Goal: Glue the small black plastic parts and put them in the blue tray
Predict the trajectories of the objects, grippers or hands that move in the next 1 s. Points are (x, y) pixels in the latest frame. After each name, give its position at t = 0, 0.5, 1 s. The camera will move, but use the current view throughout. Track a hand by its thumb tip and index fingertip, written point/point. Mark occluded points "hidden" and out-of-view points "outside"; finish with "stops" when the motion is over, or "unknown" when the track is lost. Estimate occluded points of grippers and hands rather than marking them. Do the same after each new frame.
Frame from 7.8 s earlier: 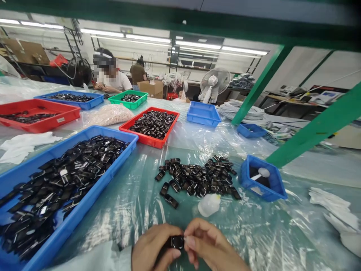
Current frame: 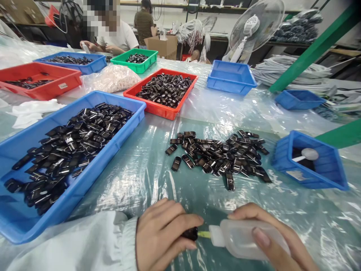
small black plastic part: (190, 233) (186, 226) (179, 212)
left hand: (198, 244)/(203, 219) (194, 235)/(200, 215) (181, 218)/(189, 198)

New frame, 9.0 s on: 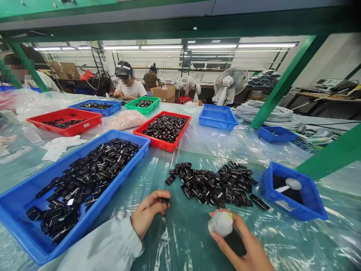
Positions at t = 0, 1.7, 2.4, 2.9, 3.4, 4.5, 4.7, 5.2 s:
translucent glue bottle with yellow nozzle: (221, 224) (218, 227) (225, 251) (223, 255) hidden (230, 249) stops
small black plastic part: (164, 201) hidden (173, 220) (178, 226) (183, 234) (185, 256) (184, 257) (185, 259)
left hand: (165, 206)/(170, 196) (177, 215)/(179, 211) (176, 215)/(180, 211) (177, 218)/(182, 211) (180, 226)/(186, 219) (185, 244)/(190, 231) (186, 244)/(191, 232) (186, 245)/(191, 235)
right hand: (216, 230)/(216, 213) (216, 233)/(214, 212) (221, 249)/(211, 229) (216, 251)/(208, 233) unknown

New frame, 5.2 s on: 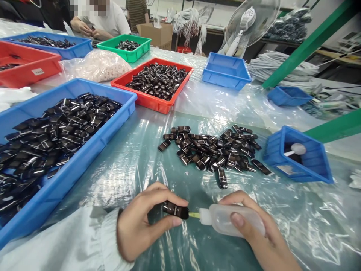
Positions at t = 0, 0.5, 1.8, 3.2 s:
left hand: (181, 216)/(188, 206) (181, 219)/(189, 208) (177, 209)/(185, 195) (179, 214)/(188, 203)
right hand: (228, 205)/(221, 211) (228, 207)/(222, 214) (231, 213)/(226, 209) (233, 214)/(223, 209)

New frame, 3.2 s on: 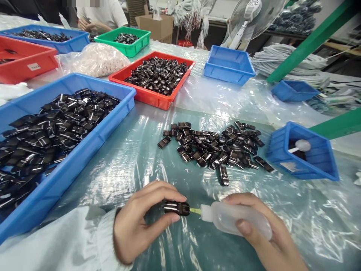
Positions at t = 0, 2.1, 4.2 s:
translucent glue bottle with yellow nozzle: (238, 220) (248, 176) (248, 176)
small black plastic part: (177, 208) (170, 192) hidden
left hand: (179, 211)/(188, 201) (174, 199)/(177, 189) (142, 160)/(148, 137)
right hand: (234, 212)/(224, 206) (193, 192)/(192, 194) unknown

